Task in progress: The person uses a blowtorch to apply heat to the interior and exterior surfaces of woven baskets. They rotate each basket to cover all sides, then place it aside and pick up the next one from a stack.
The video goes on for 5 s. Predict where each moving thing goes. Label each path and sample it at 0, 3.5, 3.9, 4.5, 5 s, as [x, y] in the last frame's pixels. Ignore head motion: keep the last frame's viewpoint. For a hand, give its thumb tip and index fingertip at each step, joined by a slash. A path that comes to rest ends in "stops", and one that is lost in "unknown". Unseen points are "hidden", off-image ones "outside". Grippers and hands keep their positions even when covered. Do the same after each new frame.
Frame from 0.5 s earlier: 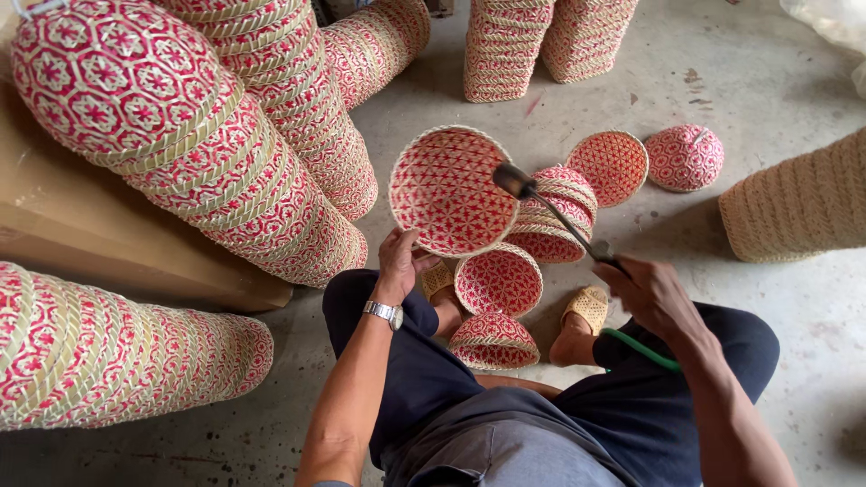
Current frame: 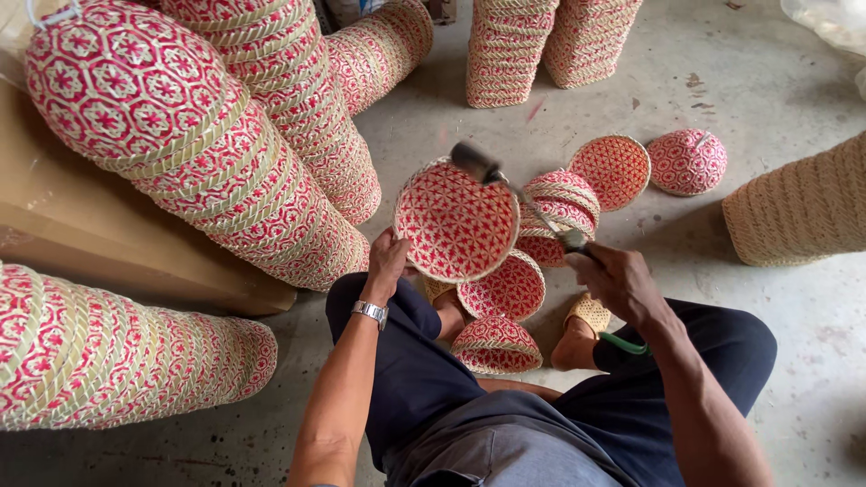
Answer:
gas blowtorch with green hose: [539, 212] hidden hidden hidden [569, 96]
red patterned woven bowl basket: [456, 221] outside outside outside hidden
left hand: [408, 239]/[412, 231] outside unknown

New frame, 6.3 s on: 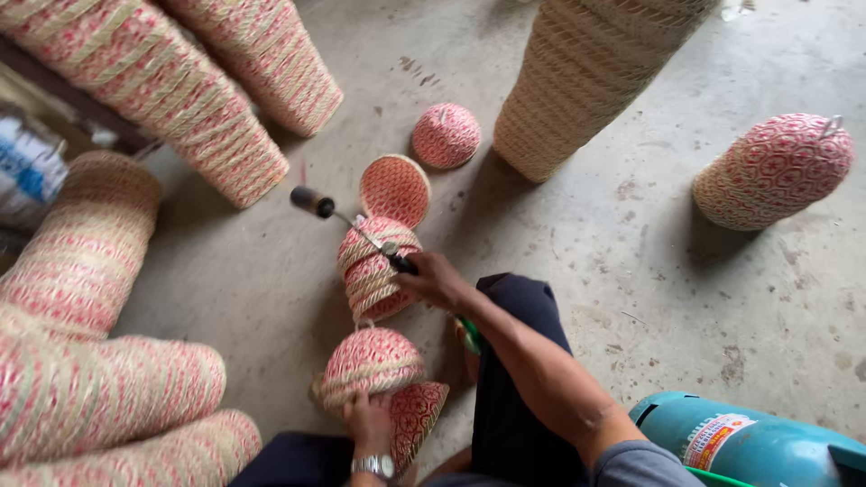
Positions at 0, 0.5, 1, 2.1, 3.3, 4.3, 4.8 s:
gas blowtorch with green hose: [365, 235] [382, 294] [328, 347] [393, 381] [400, 379] [395, 374] [391, 356]
red patterned woven bowl basket: [371, 363] [302, 368] [341, 400] [204, 460] [187, 474] [184, 432] [195, 472]
red patterned woven bowl basket: hidden [297, 413] [345, 437] [420, 414] stops
left hand: [355, 390]/[356, 383] [268, 414]/[269, 397] [337, 416]/[336, 400] outside outside outside outside
right hand: [395, 277]/[406, 281] [423, 330]/[444, 341] [374, 415]/[400, 376] [459, 389]/[488, 393] [463, 385]/[495, 390] [459, 391]/[484, 397] [455, 367]/[485, 379]

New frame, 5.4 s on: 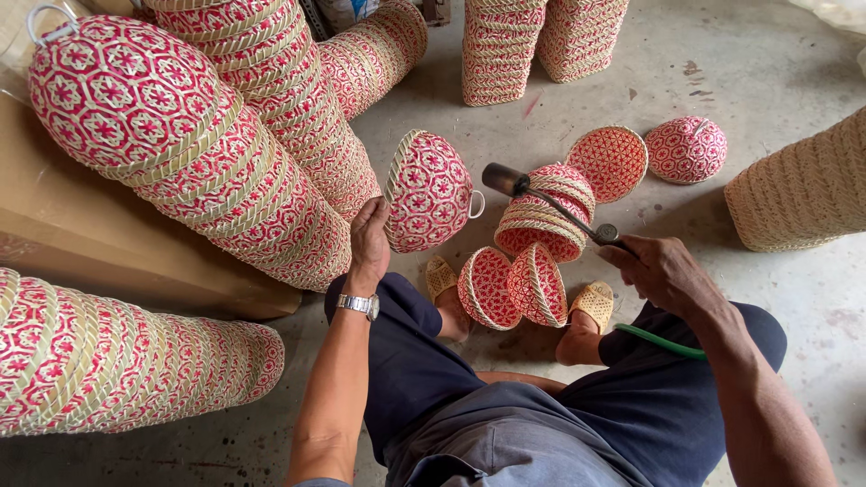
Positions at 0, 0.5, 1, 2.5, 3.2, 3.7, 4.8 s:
gas blowtorch with green hose: [566, 214] [529, 226] [541, 243] [553, 229] [569, 202] [539, 185] [582, 154]
red patterned woven bowl basket: [428, 191] [436, 189] [407, 179] [411, 183] [417, 178] [461, 198] [514, 239]
left hand: [383, 203]/[393, 204] [410, 212]/[417, 203] [362, 212]/[375, 202] [367, 189]/[377, 183] [431, 249]/[428, 239] [465, 273]/[469, 261] [470, 242]/[437, 209]
right hand: [603, 256]/[604, 259] [574, 265]/[573, 255] [585, 277]/[589, 279] [604, 262]/[621, 292] [603, 236]/[614, 264] [565, 231]/[569, 237] [579, 225]/[589, 231]

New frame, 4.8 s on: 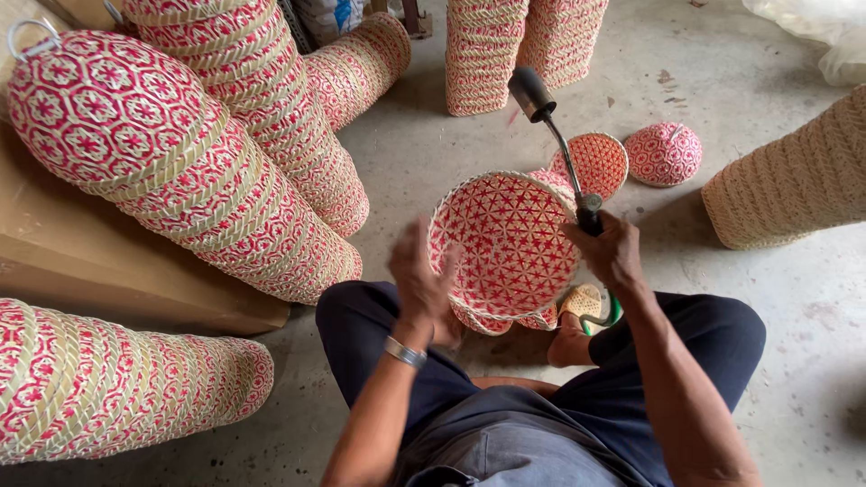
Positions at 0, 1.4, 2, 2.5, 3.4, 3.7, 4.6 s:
gas blowtorch with green hose: [567, 160] [493, 255] [508, 241] [509, 251] [538, 239] [540, 236] [560, 221]
red patterned woven bowl basket: [505, 245] [428, 197] [393, 189] [383, 196] [409, 194] [421, 200] [424, 216]
left hand: [461, 248]/[428, 217] [407, 250]/[400, 240] [392, 248]/[379, 237] [392, 255]/[379, 244] [388, 245]/[375, 234] [389, 245]/[383, 233] [367, 224]/[371, 218]
right hand: [567, 229]/[577, 234] [533, 292]/[539, 286] [542, 288]/[545, 280] [543, 292]/[543, 282] [573, 284]/[575, 283] [574, 276]/[578, 279] [601, 260]/[611, 289]

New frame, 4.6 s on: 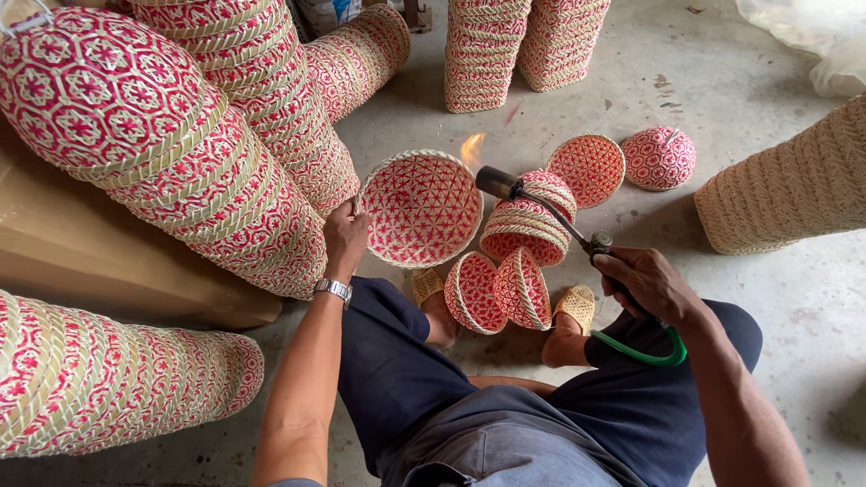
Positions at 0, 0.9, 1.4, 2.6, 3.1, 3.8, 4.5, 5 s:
gas blowtorch with green hose: [560, 218] [516, 227] [562, 175] [538, 217] [551, 217] [575, 180] [550, 161] hidden
red patterned woven bowl basket: [421, 208] [467, 213] [497, 260] [428, 219] [404, 214] [356, 211] [297, 349] [297, 343]
left hand: [362, 214]/[366, 208] [413, 219]/[411, 207] [432, 242]/[424, 224] [430, 266]/[438, 254] [338, 218]/[355, 212] [290, 261]/[300, 242] [284, 364]/[297, 362] [301, 356]/[301, 376]
right hand: [600, 258]/[608, 287] [555, 272]/[555, 270] [554, 239]/[571, 247] [574, 259]/[577, 252] [601, 260]/[613, 284] [603, 234]/[610, 257] [592, 205]/[604, 234] unknown

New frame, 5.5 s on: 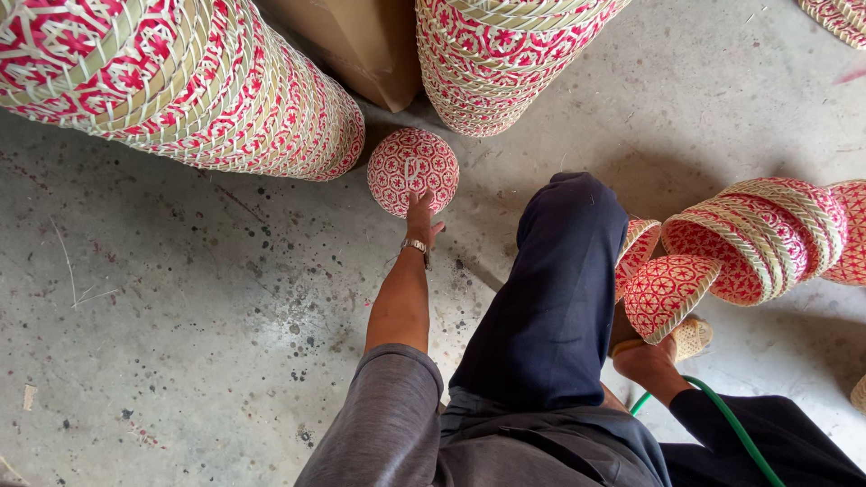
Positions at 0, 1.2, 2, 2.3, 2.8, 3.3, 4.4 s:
red patterned woven bowl basket: [668, 295] [677, 294] [663, 294] [654, 287] [638, 292] [706, 225] [729, 196]
left hand: [429, 192]/[411, 192] [699, 315]/[672, 263] [656, 304]/[622, 274] [669, 303]/[629, 264] [621, 296]/[605, 271] [668, 257]/[666, 228] [658, 239]/[673, 189]
right hand: outside/[842, 410] outside outside outside outside outside outside

